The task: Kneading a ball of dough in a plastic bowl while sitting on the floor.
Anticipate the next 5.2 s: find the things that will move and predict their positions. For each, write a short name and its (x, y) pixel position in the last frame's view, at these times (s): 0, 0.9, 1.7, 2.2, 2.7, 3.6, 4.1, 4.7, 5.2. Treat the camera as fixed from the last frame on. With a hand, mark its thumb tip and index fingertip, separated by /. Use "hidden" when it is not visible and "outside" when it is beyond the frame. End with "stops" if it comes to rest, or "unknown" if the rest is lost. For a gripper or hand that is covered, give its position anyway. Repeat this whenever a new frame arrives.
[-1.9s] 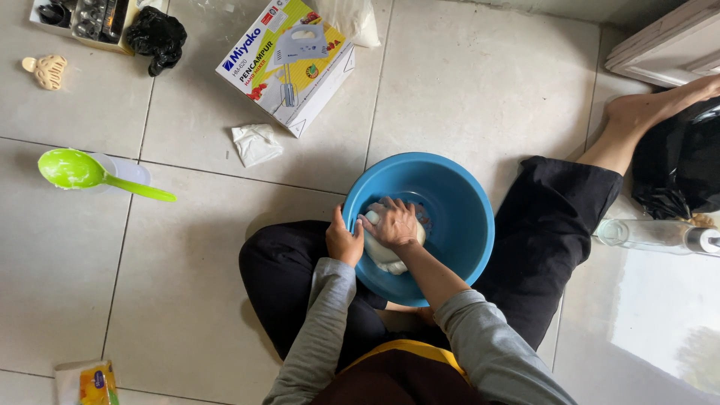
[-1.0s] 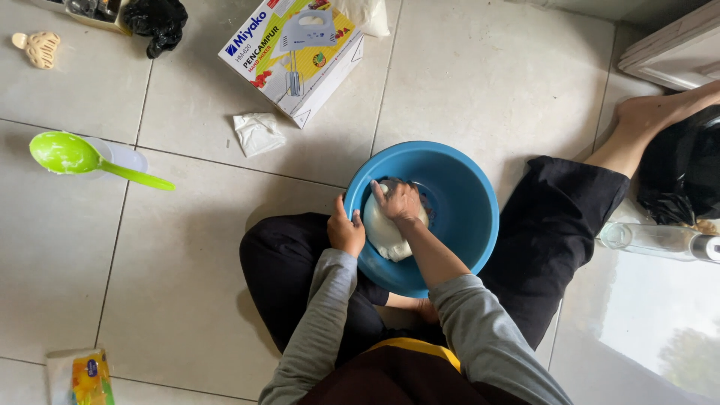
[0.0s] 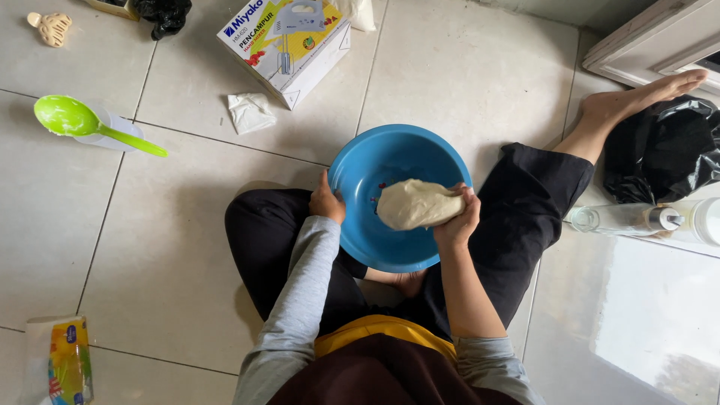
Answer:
white dough ball: (419, 205) (388, 215) (391, 207) (385, 211) (398, 222) (390, 201) (395, 210) (378, 224) (383, 224)
left hand: (336, 190)/(325, 171) (344, 183)/(330, 169) (337, 185)/(333, 160) (335, 183)/(332, 158) (334, 182)/(334, 160) (335, 186)/(325, 170) (343, 178)/(331, 173) (343, 184)/(336, 181) (342, 185)/(332, 180)
right hand: (469, 192)/(459, 202) (389, 221)/(388, 216) (401, 233)/(385, 224) (359, 189)/(367, 192) (402, 240)/(405, 243) (375, 216)/(374, 204) (418, 173)/(422, 185) (359, 210)/(375, 205) (353, 224)/(356, 216)

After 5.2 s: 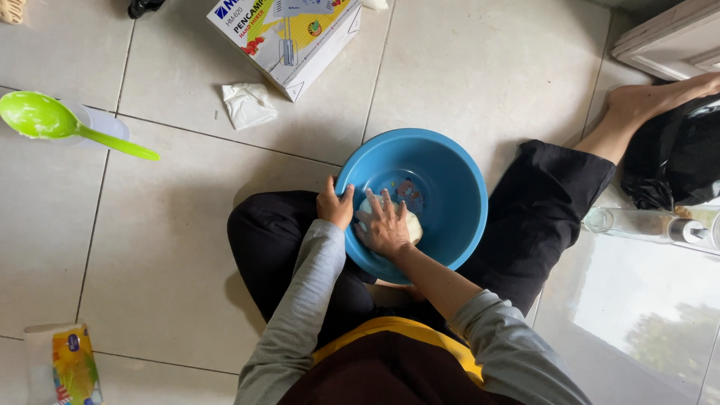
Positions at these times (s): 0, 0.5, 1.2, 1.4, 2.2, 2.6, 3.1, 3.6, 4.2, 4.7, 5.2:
white dough ball: (390, 226) (388, 209) (401, 241) (408, 246) (404, 203) (404, 203) (403, 197) (403, 199) (399, 201) (411, 228) (410, 239)
right hand: (360, 229)/(362, 219) (359, 182)/(366, 183) (385, 230)/(392, 235) (412, 227)/(416, 240) (419, 216)/(412, 202) (411, 211)/(415, 216) (403, 205)/(406, 199) (415, 214)/(407, 207) (378, 163)/(397, 174) (392, 230)/(406, 208) (404, 244)/(417, 228)

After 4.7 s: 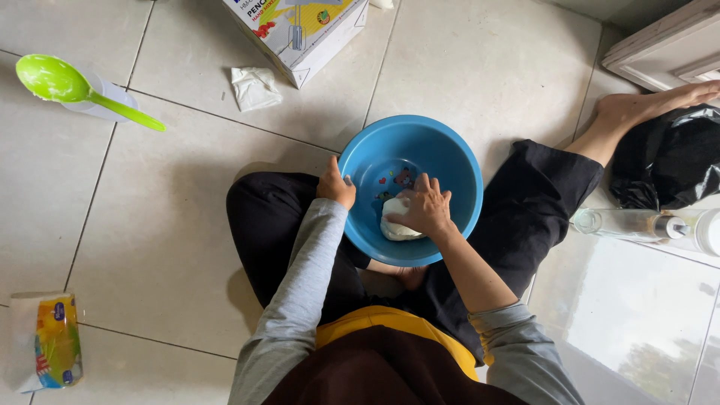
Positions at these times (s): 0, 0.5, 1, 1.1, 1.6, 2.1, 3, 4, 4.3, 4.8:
white dough ball: (404, 218) (403, 228) (408, 183) (401, 183) (387, 193) (391, 196) (387, 225) (401, 187) stops
left hand: (346, 174)/(334, 158) (343, 177)/(332, 156) (342, 179)/(333, 158) (342, 179)/(333, 160) (341, 180)/(331, 162) (339, 180)/(331, 164) (343, 182)/(329, 162) (342, 183)/(331, 165) (351, 169)/(332, 163) (371, 150)/(357, 140)
right hand: (385, 217)/(401, 198) (397, 232)/(410, 216) (405, 195)/(421, 185) (387, 205)/(392, 190) (378, 219)/(365, 209) (433, 163)/(429, 161) (385, 244)/(388, 220) (389, 178)/(399, 173) (395, 171)/(400, 165) (369, 177)/(375, 171)

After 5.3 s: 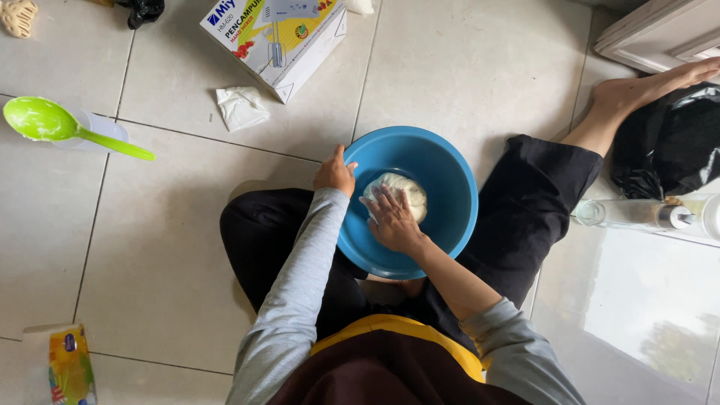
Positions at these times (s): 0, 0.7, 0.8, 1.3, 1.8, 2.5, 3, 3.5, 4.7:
white dough ball: (395, 199) (386, 211) (380, 219) (404, 225) (384, 207) (409, 217) (384, 194) (381, 201) (402, 207)
right hand: (372, 219)/(364, 198) (381, 185)/(376, 174) (358, 209)/(367, 200) (411, 234)/(421, 207) (364, 184)/(370, 180) (414, 218)/(426, 201) (381, 233)/(363, 216) (414, 161)/(409, 165) (406, 194)/(415, 178)

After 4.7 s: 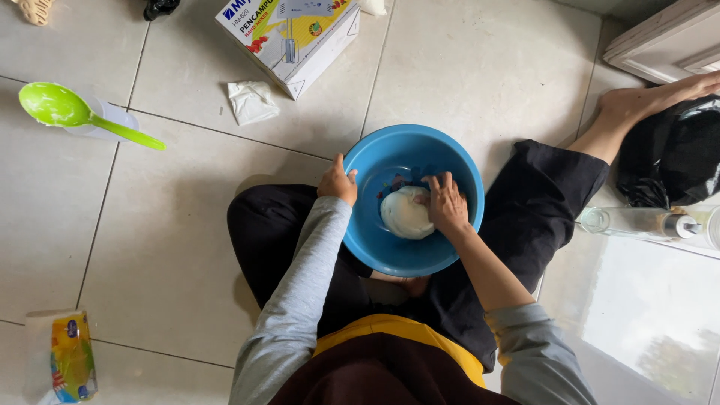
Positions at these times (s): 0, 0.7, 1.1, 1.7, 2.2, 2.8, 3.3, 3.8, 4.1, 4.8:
white dough ball: (408, 213) (384, 226) (412, 228) (391, 193) (393, 195) (414, 225) (389, 206) (409, 213) (386, 186) (407, 219)
left hand: (353, 171)/(339, 158) (354, 170)/(341, 156) (350, 172)/(339, 155) (347, 171)/(336, 157) (349, 171)/(337, 156) (349, 173)/(338, 158) (349, 171)/(339, 158) (354, 166)/(349, 152) (346, 166)/(335, 154) (355, 161)/(348, 143)
right hand: (413, 200)/(423, 183) (372, 242)/(371, 216) (418, 229)/(426, 214) (407, 233)/(389, 209) (389, 157)/(395, 165) (423, 237)/(442, 232) (361, 199)/(364, 186) (423, 219)/(425, 197) (379, 170)/(387, 156) (409, 248)/(425, 220)

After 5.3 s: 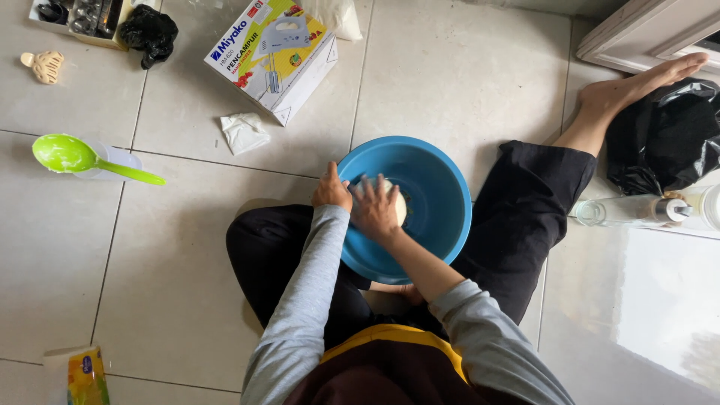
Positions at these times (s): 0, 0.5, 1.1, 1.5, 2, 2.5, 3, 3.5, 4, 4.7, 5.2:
white dough ball: (380, 206) (401, 240) (379, 209) (403, 238) (385, 204) (405, 221) (389, 231) (400, 224) (389, 212) (384, 206) (385, 205)
left hand: (345, 182)/(333, 168) (352, 180)/(349, 163) (340, 189)/(323, 178) (350, 182)/(340, 165) (342, 181)/(328, 168) (345, 183)/(332, 167) (345, 181)/(332, 165) (346, 183)/(334, 165) (345, 185)/(333, 169) stops
right hand: (355, 211)/(357, 191) (400, 262)/(416, 240) (355, 232)/(354, 215) (408, 251)/(417, 227) (356, 204)/(359, 192) (400, 207)/(411, 196) (380, 245)/(381, 216) (403, 234)/(414, 225) (387, 217)/(400, 217) (361, 214)/(366, 196) (356, 200)/(367, 187)

